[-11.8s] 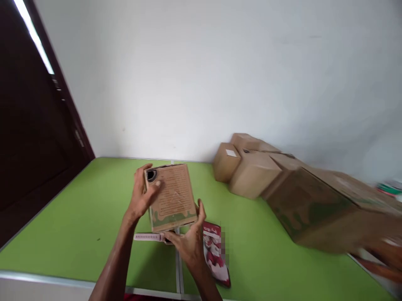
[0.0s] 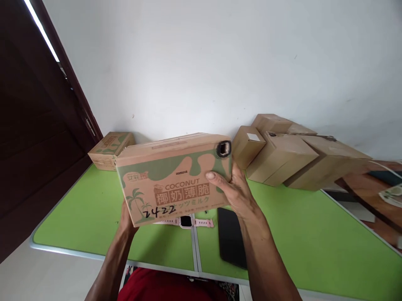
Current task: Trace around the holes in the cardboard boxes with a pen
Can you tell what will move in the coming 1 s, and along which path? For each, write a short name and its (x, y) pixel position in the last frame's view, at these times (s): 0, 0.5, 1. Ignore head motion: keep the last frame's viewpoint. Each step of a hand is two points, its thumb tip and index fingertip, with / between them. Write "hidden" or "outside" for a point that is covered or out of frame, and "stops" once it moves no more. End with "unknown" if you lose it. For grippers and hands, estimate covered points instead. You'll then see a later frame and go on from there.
right hand: (205, 172)/(208, 146) (196, 159)/(193, 135) (187, 170)/(184, 142)

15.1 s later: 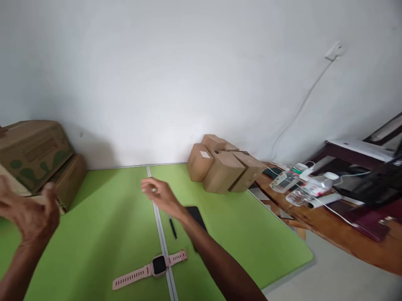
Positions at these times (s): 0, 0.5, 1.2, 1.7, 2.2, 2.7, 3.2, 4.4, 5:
flat brown box with white label: (199, 162) (199, 162) (201, 162) (183, 178) (167, 226) (174, 220) (164, 232) (143, 280) (155, 254)
left hand: (76, 186)/(28, 168) (203, 172)/(192, 165) (199, 144)/(197, 149) (161, 162)/(165, 161) (135, 297)/(120, 219) outside/(121, 228) (146, 271)/(120, 220) unknown
right hand: (140, 190)/(139, 185) (225, 190)/(220, 187) (194, 172)/(206, 171) (191, 191)/(189, 180) (189, 234)/(189, 234) (200, 225)/(192, 227) (189, 231)/(178, 225) (185, 267)/(166, 210) (186, 250)/(175, 214)

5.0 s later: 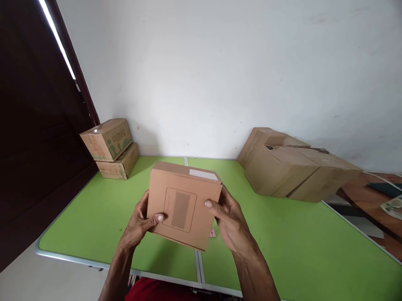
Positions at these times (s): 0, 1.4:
flat brown box with white label: (183, 205) (191, 169)
left hand: (162, 212)/(160, 190) (169, 193)/(163, 172)
right hand: (205, 197)/(202, 181) (220, 182)/(201, 180)

